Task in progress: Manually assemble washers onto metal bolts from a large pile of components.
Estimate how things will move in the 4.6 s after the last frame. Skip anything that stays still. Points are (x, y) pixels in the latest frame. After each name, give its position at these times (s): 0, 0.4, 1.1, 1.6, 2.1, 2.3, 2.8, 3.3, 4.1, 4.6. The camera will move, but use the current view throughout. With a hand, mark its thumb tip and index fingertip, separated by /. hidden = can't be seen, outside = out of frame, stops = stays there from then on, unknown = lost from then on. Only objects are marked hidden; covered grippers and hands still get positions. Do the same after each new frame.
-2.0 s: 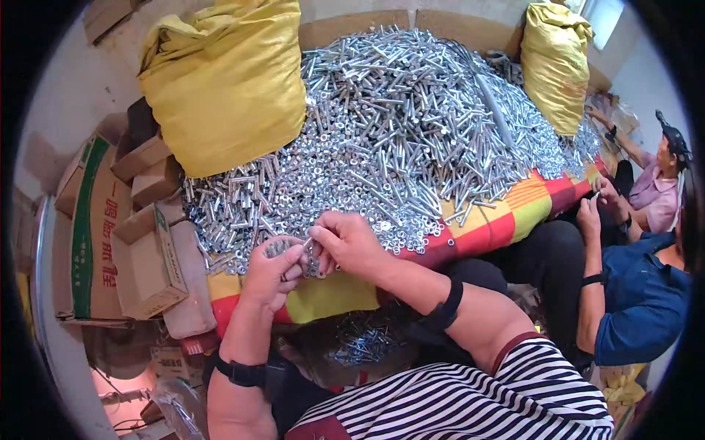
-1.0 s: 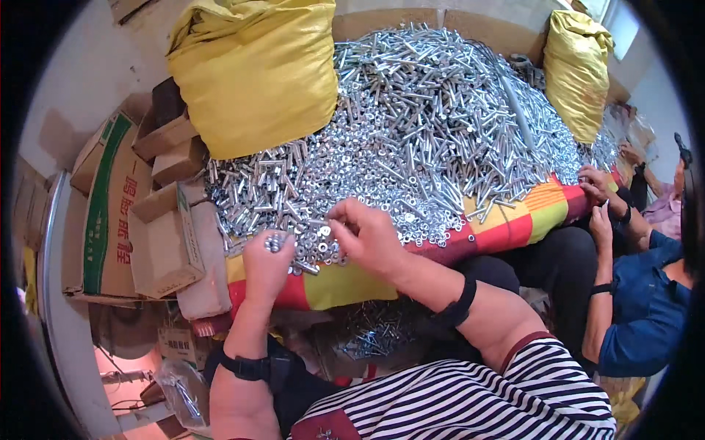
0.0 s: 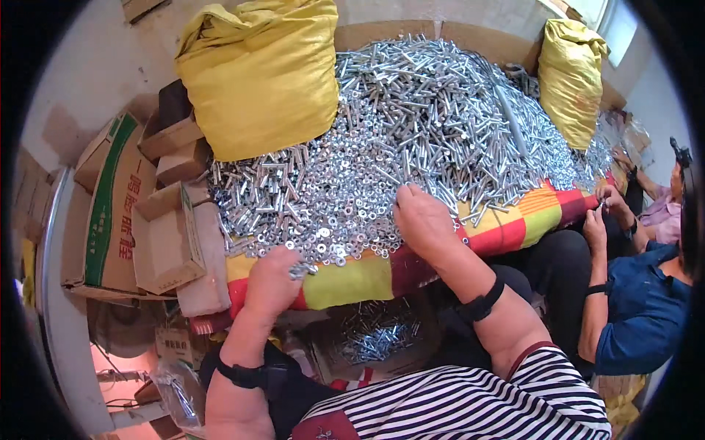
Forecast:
bunch of silver sleeve bolts: (297, 267) (298, 253) (305, 243) (269, 236) (280, 230) (280, 228) (306, 251) (243, 223) (307, 244) (272, 236)
silver bolt: (397, 183) (329, 252) hidden hidden hidden hidden hidden hidden hidden hidden
silver bolt: hidden hidden hidden (353, 206) (331, 221) (333, 224) hidden hidden hidden hidden
left hand: (301, 270)/(300, 262) (300, 236)/(299, 243) (300, 227)/(310, 231) (272, 220)/(274, 220) (289, 232)/(279, 228) (293, 227)/(283, 225) (309, 225)/(311, 238) (263, 219)/(259, 219) (309, 220)/(311, 234) (279, 220)/(279, 214)
right hand: (403, 209)/(406, 206) (340, 260)/(338, 249) (380, 184)/(389, 179) (357, 205)/(369, 198) (333, 225)/(333, 219) (333, 230)/(332, 223) (328, 246)/(322, 224) (392, 183)/(399, 183) (335, 239)/(330, 222) (399, 177)/(411, 178)

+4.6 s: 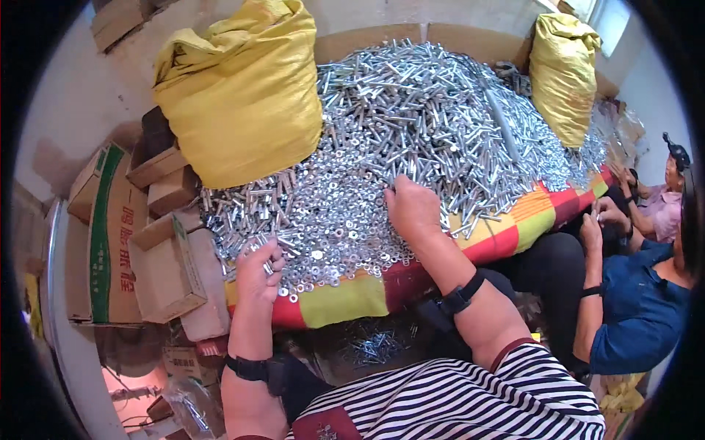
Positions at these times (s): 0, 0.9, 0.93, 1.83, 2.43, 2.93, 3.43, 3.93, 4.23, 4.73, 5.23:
bunch of silver sleeve bolts: (266, 260) (293, 264) (295, 264) (313, 264) (321, 266) (251, 253) (284, 249) (301, 260) (318, 263) (303, 258) (304, 268)
silver bolt: (390, 185) (310, 262) (311, 262) (324, 247) hidden hidden hidden hidden hidden hidden hidden
silver bolt: hidden hidden hidden hidden hidden (373, 204) (360, 213) (331, 248) (343, 234) (318, 255) hidden
left hand: (270, 244)/(270, 238) (289, 240)/(298, 243) (293, 240)/(303, 243) (308, 239)/(317, 241) (324, 249)/(322, 251) (272, 253)/(260, 243) (288, 260)/(288, 249) (305, 248)/(310, 252) (327, 258)/(331, 254) (307, 242)/(312, 247) (295, 256)/(309, 245)
right hand: (388, 193)/(399, 193) (323, 272)/(321, 263) (323, 272)/(321, 264) (325, 265)/(327, 230) (391, 209)/(401, 204) (370, 207)/(380, 215) (358, 218)/(358, 218) (344, 247)/(342, 242) (352, 218)/(349, 227) (323, 265)/(328, 271) (289, 319)/(280, 274)

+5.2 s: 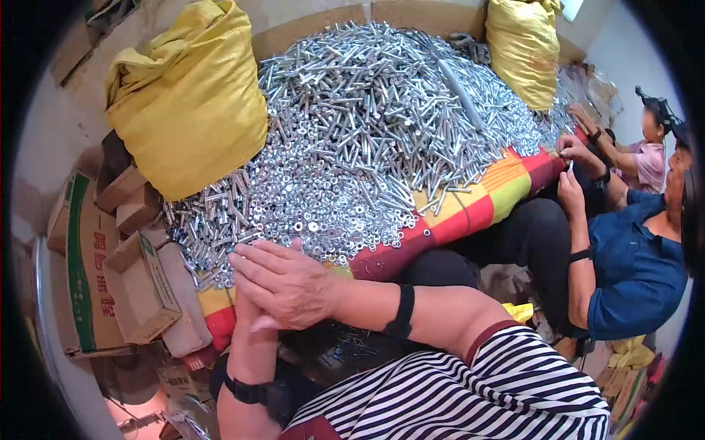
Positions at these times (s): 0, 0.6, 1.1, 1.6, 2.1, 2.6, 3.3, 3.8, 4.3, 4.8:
bunch of silver sleeve bolts: (272, 266) (274, 278) (293, 267) (289, 270) (281, 272) (278, 269) (282, 267) (277, 269) (277, 266) (311, 280)
left hand: (257, 254)/(271, 241) (293, 283)/(295, 276) (312, 269)/(314, 269) (312, 274)/(306, 267) (302, 274)/(299, 266) (300, 270)/(295, 264) (299, 274)/(301, 270) (295, 275)/(294, 273) (293, 274)/(293, 269) (333, 286)/(325, 281)
right hand: (258, 319)/(241, 275) (320, 238)/(321, 230) (363, 224)/(369, 224) (327, 249)/(330, 246) (326, 248)/(325, 241) (326, 241)/(329, 232) (318, 259)/(309, 255) (312, 262)/(309, 258) (310, 262)/(300, 254) (332, 212)/(302, 223)

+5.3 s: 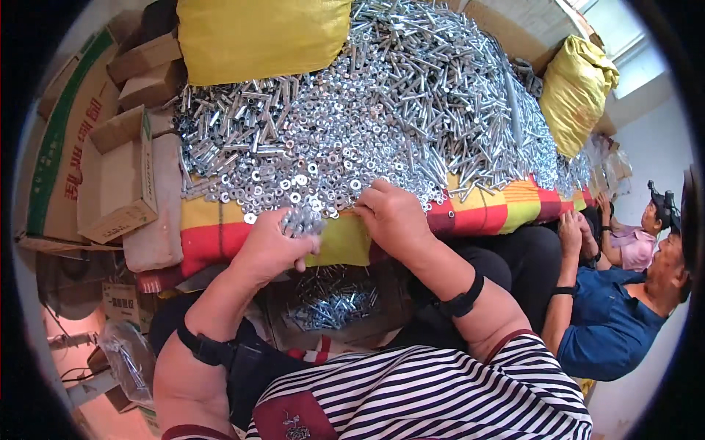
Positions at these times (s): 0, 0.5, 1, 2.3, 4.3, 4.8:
bunch of silver sleeve bolts: (301, 222) (288, 200) (285, 206) (277, 206) (284, 202) (279, 210)
left hand: (320, 240)/(316, 235) (308, 209)/(304, 204) (304, 218)/(297, 211) (299, 216)/(290, 204) (306, 219)/(306, 218) (300, 215)/(295, 212)
right hand: (362, 210)/(368, 205) (345, 203)/(349, 196) (350, 204)/(349, 197) (322, 193)/(328, 189) (356, 209)/(356, 204) (347, 213)/(347, 205)

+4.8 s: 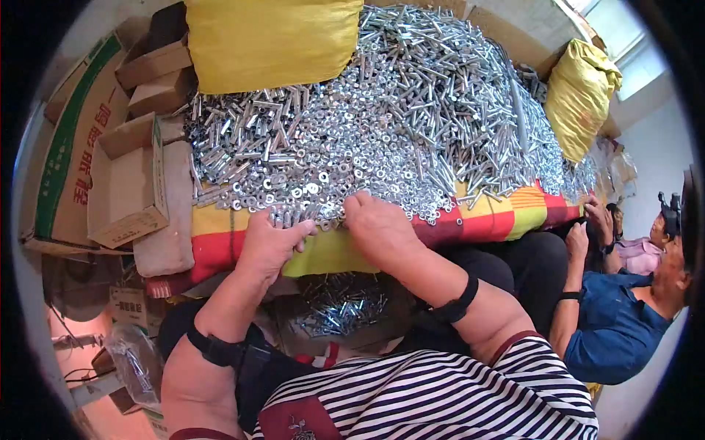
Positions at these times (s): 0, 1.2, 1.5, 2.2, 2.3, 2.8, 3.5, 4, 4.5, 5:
bunch of silver sleeve bolts: (289, 218) (293, 218) (292, 213) (319, 205) (317, 203) (306, 197) (308, 204) (288, 208) (300, 210) (308, 211)
left hand: (310, 223)/(305, 219) (315, 229)/(308, 222) (315, 222)/(305, 210) (340, 218)/(337, 213) (340, 217)/(338, 212) (331, 209)/(323, 199) (336, 216)/(326, 208) (313, 225)/(306, 219) (318, 222)/(315, 220) (329, 221)/(324, 217)
right hand: (356, 220)/(356, 213) (349, 215)/(358, 212) (349, 210)/(357, 204) (362, 207)/(357, 198) (361, 205)/(358, 196) (347, 193)/(345, 187) (348, 188)/(355, 199) (362, 202)/(354, 195) (362, 216)/(369, 210) (367, 215)/(367, 209)

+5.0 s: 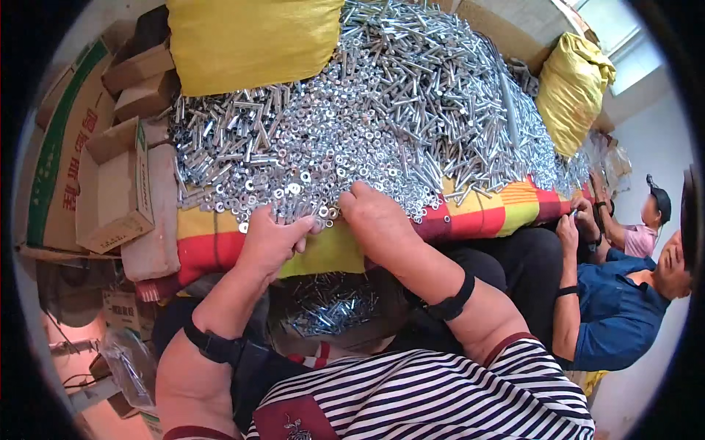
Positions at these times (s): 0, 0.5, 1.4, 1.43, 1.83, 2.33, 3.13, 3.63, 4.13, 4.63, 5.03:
bunch of silver sleeve bolts: (292, 211) (306, 218) (285, 206) (286, 206) (301, 204) (294, 197) (299, 196) (291, 221) (291, 210) (296, 219) (279, 220)
left hand: (313, 221)/(308, 218) (325, 232)/(319, 230) (313, 218)/(308, 214) (313, 217)/(308, 212) (325, 213)/(321, 208) (318, 209)/(317, 208) (327, 210)/(322, 205) (306, 234)/(303, 227) (309, 220)/(307, 219) (314, 229)/(310, 225) (306, 229)/(304, 222)
right hand: (352, 214)/(352, 209) (343, 215)/(345, 218) (351, 196)/(353, 191) (348, 195)/(351, 190) (343, 203)/(336, 194) (336, 200)/(333, 194) (332, 189)/(337, 200) (341, 208)/(343, 205) (341, 221)/(340, 214) (330, 220)/(336, 214) (320, 205)/(322, 213)

